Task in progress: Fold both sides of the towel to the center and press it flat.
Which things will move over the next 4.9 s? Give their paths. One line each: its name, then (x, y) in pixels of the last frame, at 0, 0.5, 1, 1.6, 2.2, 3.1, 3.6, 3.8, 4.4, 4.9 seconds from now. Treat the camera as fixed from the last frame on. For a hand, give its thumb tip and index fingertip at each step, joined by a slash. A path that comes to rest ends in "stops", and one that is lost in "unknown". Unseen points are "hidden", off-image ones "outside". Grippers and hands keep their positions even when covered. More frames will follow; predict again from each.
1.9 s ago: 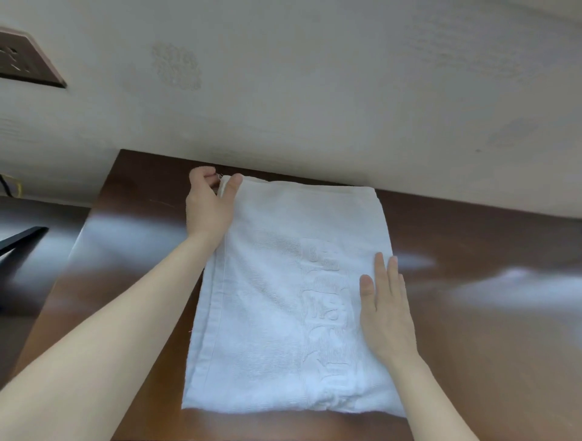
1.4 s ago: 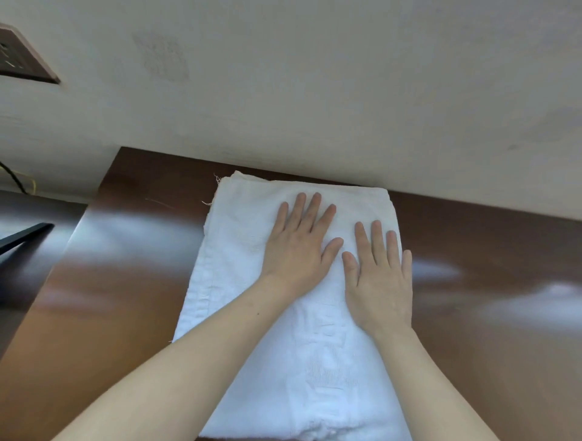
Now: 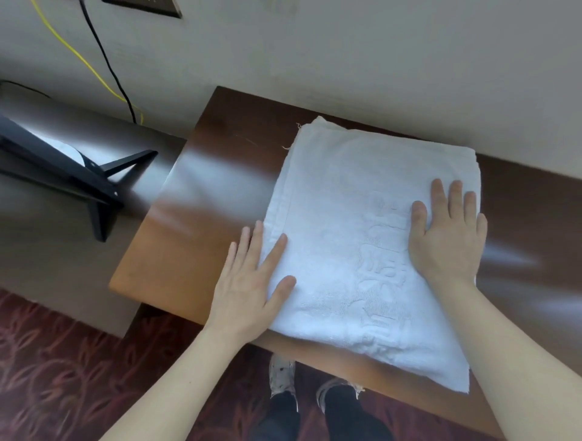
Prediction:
white towel with embossed lettering: (373, 250) (367, 236) (371, 240) (371, 244) (371, 242) (370, 236) (376, 228) (381, 224) (410, 191) (410, 166)
left hand: (290, 274)/(282, 233) (354, 287)/(355, 248) (359, 341)/(365, 282) (312, 319)/(321, 277) (313, 317)/(322, 279) (343, 313)/(361, 290) (356, 302)/(349, 275) (347, 293)/(324, 255) (348, 166)/(341, 159) (352, 103)/(345, 101)
right hand: (422, 205)/(442, 184) (408, 285)/(425, 254) (415, 297)/(433, 268) (391, 371)/(412, 311) (400, 359)/(414, 309) (410, 366)/(420, 292) (446, 313)/(422, 270) (461, 297)/(430, 254) (500, 209)/(482, 183) (496, 115)/(493, 129)

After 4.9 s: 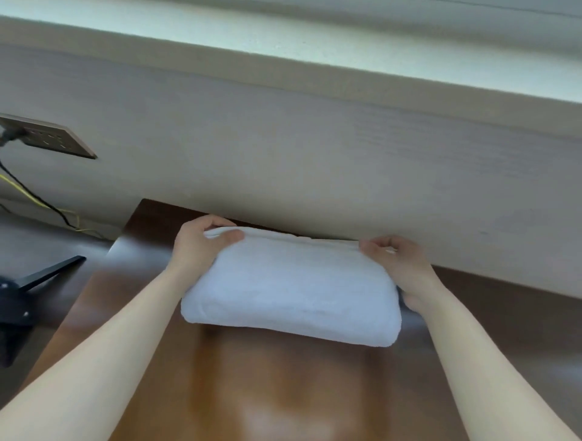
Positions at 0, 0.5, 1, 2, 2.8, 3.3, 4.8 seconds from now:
white towel with embossed lettering: (296, 286) (294, 276) (287, 275) (287, 273) (285, 272) (289, 275) (178, 245)
left hand: (242, 232)/(236, 229) (253, 223)/(245, 223) (234, 230)/(225, 224) (226, 212)/(213, 230) (306, 260)/(299, 237) (276, 248)/(269, 222) (133, 203)/(115, 194)
right hand: (359, 241)/(364, 248) (360, 253)/(366, 257) (363, 243)/(365, 259) (384, 245)/(377, 276) (371, 242)/(371, 238) (336, 259)/(346, 238) (234, 239)/(250, 217)

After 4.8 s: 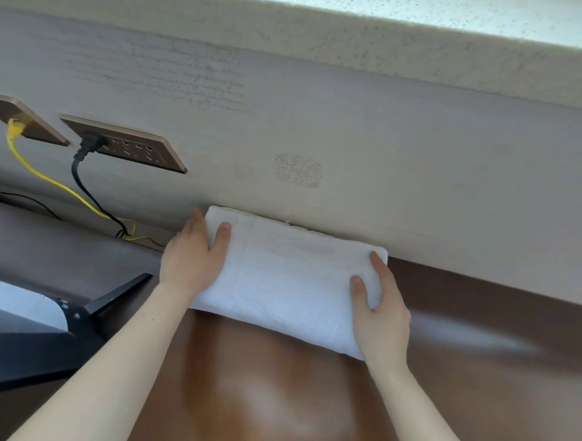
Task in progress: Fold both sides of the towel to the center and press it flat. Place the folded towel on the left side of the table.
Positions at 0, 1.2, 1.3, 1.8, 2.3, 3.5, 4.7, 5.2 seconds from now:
white towel with embossed lettering: (286, 280) (284, 275) (285, 276) (288, 278) (284, 280) (280, 259) stops
left hand: (224, 224)/(196, 210) (291, 262)/(286, 230) (290, 261)/(283, 224) (266, 248)/(255, 215) (267, 246)/(255, 214) (363, 299)/(341, 243) unknown
right hand: (360, 277)/(375, 249) (300, 272)/(312, 237) (301, 271)/(313, 236) (330, 275)/(345, 241) (332, 273)/(342, 241) (377, 321)/(391, 269) unknown

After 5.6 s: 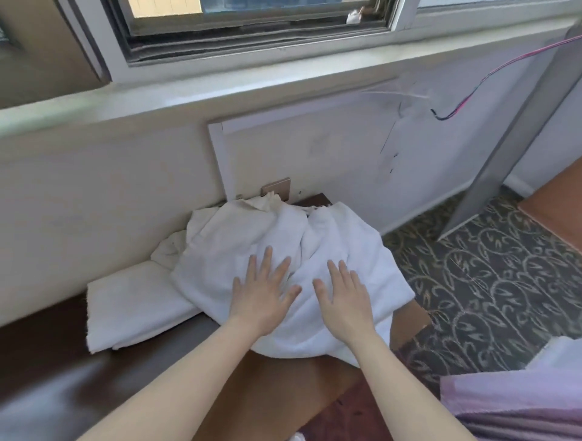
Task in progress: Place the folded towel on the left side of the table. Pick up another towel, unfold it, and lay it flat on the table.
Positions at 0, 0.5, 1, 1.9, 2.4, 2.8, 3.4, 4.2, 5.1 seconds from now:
white towel with frayed edges: (296, 275) (300, 276) (301, 276) outside outside outside outside outside outside
left hand: (299, 284)/(287, 254) (292, 262)/(278, 235) (284, 258)/(277, 240) outside unknown
right hand: (319, 279)/(333, 259) (311, 253)/(325, 244) (314, 246)/(320, 266) outside unknown

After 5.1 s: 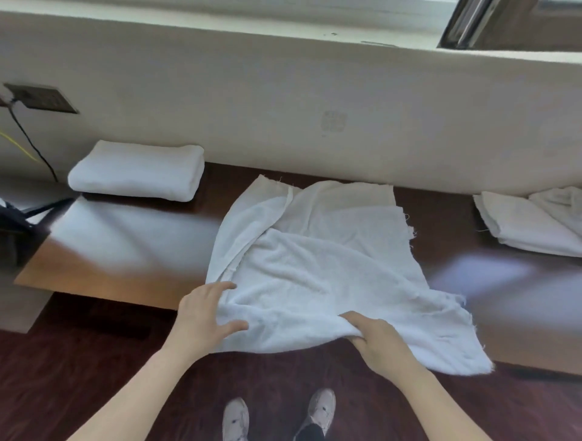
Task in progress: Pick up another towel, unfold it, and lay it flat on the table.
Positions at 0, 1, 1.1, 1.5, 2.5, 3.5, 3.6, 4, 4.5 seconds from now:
white towel with frayed edges: (327, 273) (295, 313) (306, 322) (328, 329) (300, 351) (307, 337) (300, 338) (287, 325) (294, 320)
left hand: (253, 329)/(234, 288) (228, 290)/(255, 343) (208, 279)/(271, 345) (241, 293)/(262, 333) (180, 356)/(135, 319) (154, 313)/(119, 299) (136, 306)/(124, 296) (118, 278)/(92, 283) (117, 247)/(30, 250)
right hand: (345, 331)/(334, 318) (318, 381)/(361, 383) (342, 358)/(363, 368) (381, 335)/(392, 370) (394, 423)/(463, 405) (487, 369)/(523, 396) (481, 394)/(515, 404) (524, 342)/(531, 360) (576, 318)/(561, 326)

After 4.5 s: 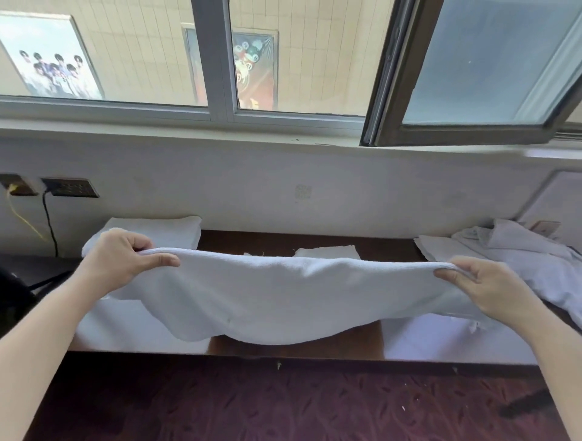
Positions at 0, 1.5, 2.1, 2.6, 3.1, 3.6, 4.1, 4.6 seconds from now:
white towel with frayed edges: (296, 293) (303, 251) (308, 276) (312, 300) (314, 310) (321, 278) (297, 269) (297, 281)
left hand: (181, 263)/(131, 265) (201, 149)/(185, 159) unknown
right hand: (439, 268)/(442, 280) (430, 156)/(439, 173) unknown

